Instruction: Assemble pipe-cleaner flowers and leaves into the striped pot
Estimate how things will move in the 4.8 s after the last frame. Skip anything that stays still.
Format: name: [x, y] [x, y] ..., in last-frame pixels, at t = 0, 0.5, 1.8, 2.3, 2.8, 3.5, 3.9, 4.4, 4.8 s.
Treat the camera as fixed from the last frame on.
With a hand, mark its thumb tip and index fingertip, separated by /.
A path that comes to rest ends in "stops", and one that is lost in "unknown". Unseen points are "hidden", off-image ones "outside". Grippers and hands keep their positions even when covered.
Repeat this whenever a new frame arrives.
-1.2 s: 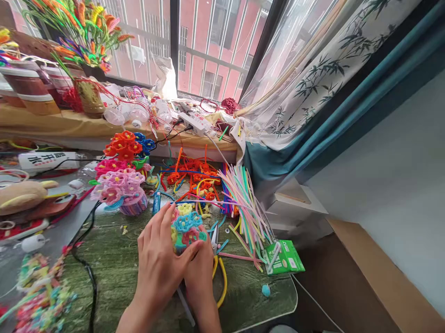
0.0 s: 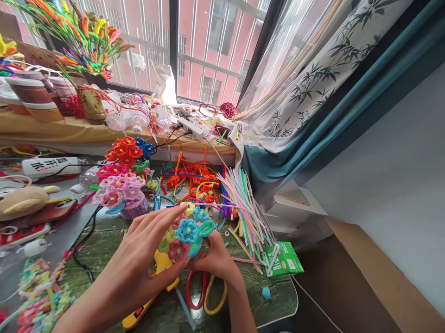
striped pot of multicolored pipe-cleaner flowers: [187, 234] [186, 228] [180, 231] stops
left hand: [184, 248]/[185, 210] [185, 248]/[171, 209] [164, 240]/[182, 226] [168, 240]/[176, 225] [167, 242]/[178, 227] [165, 240]/[176, 225] [166, 242]/[177, 226] [161, 246]/[166, 221] [157, 249]/[156, 235]
right hand: [180, 263]/[181, 237] [171, 248]/[177, 229] [191, 233]/[190, 226] [190, 239]/[188, 238] [192, 238]/[188, 230] [190, 253]/[187, 246] [194, 248]/[188, 242] [205, 237]/[200, 229] [198, 231]/[195, 224]

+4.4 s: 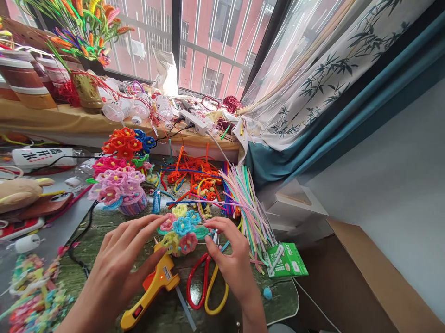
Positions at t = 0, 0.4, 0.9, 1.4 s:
left hand: [162, 247]/[167, 220] [156, 249]/[156, 234] [161, 248]/[159, 229] [161, 249]/[163, 237]
right hand: [208, 237]/[204, 229] [200, 230]/[197, 223] [184, 230]/[188, 228] [185, 230]/[185, 231]

